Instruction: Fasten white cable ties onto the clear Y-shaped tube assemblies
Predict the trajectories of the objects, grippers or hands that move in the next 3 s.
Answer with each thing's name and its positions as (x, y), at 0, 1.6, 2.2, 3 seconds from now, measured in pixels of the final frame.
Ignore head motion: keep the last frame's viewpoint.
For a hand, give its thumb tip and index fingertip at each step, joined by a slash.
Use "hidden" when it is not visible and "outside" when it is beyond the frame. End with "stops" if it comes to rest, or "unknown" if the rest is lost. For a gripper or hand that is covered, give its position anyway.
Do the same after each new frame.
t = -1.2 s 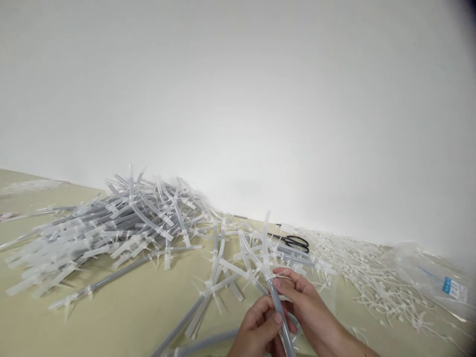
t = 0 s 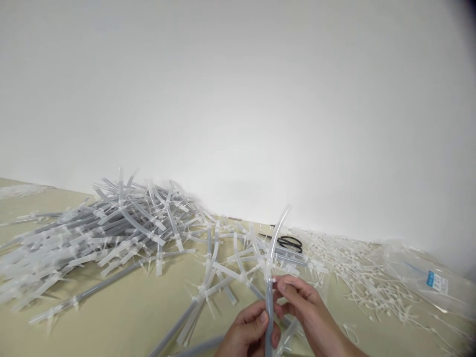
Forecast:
clear Y-shaped tube assembly: (269, 276) (234, 265) (245, 268) (263, 281)
left hand: (269, 311)/(280, 312) (248, 296)/(255, 285) (252, 295)/(259, 284) (265, 325)/(276, 313)

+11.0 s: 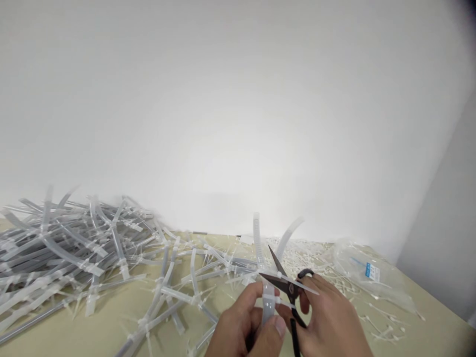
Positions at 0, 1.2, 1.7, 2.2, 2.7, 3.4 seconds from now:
clear Y-shaped tube assembly: hidden (261, 287) (258, 285) (237, 273) (229, 277) (227, 278)
black scissors: (292, 291) (286, 288) (283, 284) (315, 279) (296, 284) (295, 287)
right hand: (291, 304)/(298, 309) (289, 298)/(296, 308) (283, 292)/(290, 295) (296, 274)/(301, 269) (279, 287)/(294, 302) (280, 290)/(297, 306)

